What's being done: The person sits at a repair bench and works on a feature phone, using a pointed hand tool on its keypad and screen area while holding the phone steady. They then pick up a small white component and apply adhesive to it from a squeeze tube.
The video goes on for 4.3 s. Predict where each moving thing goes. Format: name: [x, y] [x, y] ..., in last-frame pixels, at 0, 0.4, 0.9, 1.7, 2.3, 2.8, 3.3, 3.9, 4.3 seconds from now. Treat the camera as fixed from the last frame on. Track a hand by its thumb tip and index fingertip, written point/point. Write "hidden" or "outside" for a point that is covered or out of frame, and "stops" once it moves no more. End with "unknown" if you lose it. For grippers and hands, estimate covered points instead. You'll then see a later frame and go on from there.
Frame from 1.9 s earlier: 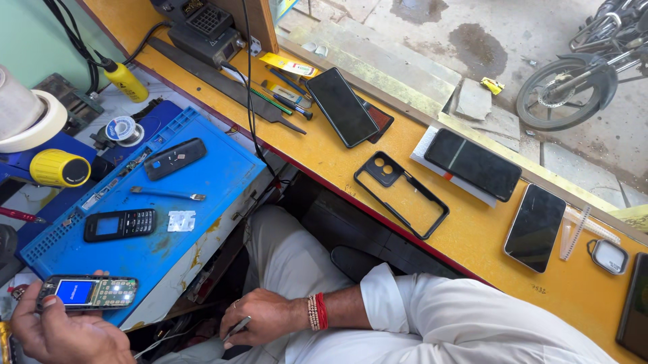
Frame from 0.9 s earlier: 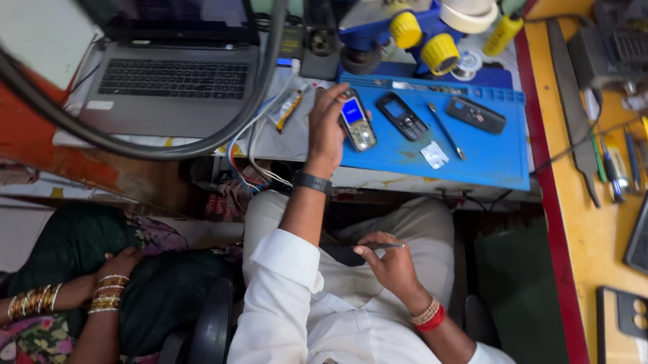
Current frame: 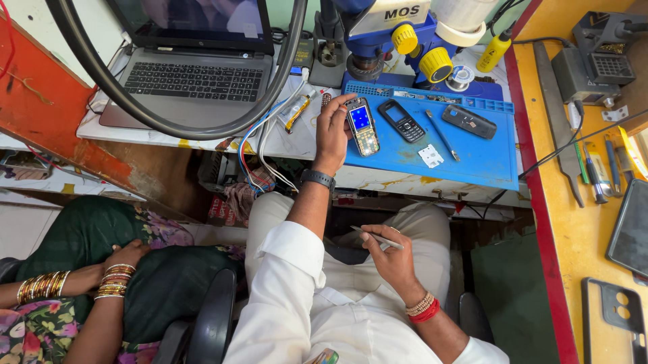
pointed metal tweezers: [380, 239] [378, 236] [375, 238] [374, 239] [378, 237] [407, 168] [409, 156] [404, 160] [403, 161]
right hand: [364, 235]/[364, 228] [362, 236]/[364, 228] [359, 237]/[360, 228] [359, 239]/[362, 234] [363, 236]/[366, 229] [388, 156]/[391, 151] [393, 149]/[396, 146] [389, 151]/[391, 150] [387, 152]/[390, 150]

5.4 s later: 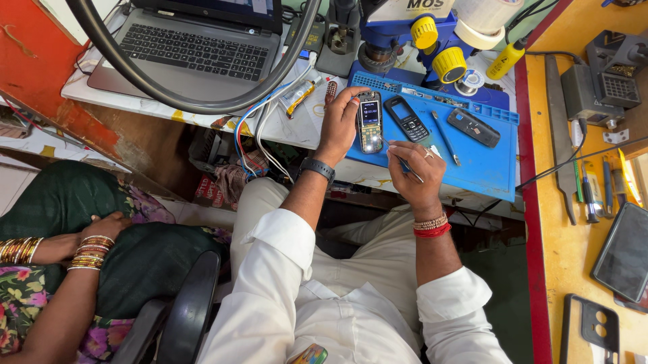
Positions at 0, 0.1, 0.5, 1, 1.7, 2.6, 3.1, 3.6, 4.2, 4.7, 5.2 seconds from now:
pointed metal tweezers: [405, 164] [405, 164] [406, 165] [406, 164] [408, 162] [395, 167] stops
right hand: [389, 150]/[393, 151] [388, 151]/[392, 151] [388, 152]/[393, 151] [388, 151]/[392, 151] [393, 150]/[398, 149] [380, 150]/[382, 152] stops

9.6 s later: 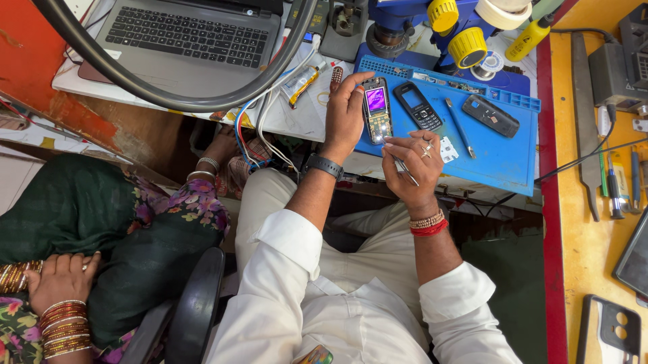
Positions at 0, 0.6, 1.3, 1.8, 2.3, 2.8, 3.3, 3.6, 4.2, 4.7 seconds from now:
right hand: [386, 146]/[388, 149] [388, 145]/[391, 149] [389, 143]/[393, 148] [400, 141]/[404, 145] stops

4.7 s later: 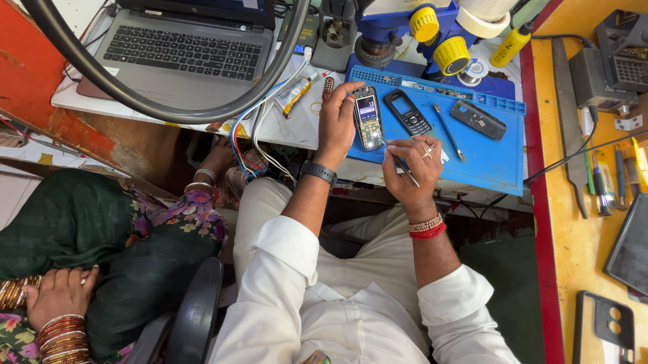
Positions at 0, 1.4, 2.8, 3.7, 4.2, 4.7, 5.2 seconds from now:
pointed metal tweezers: [401, 164] [397, 171] stops
right hand: [388, 148]/[392, 152] [382, 154]/[383, 154] [375, 156]/[376, 155] [381, 155]/[382, 155] stops

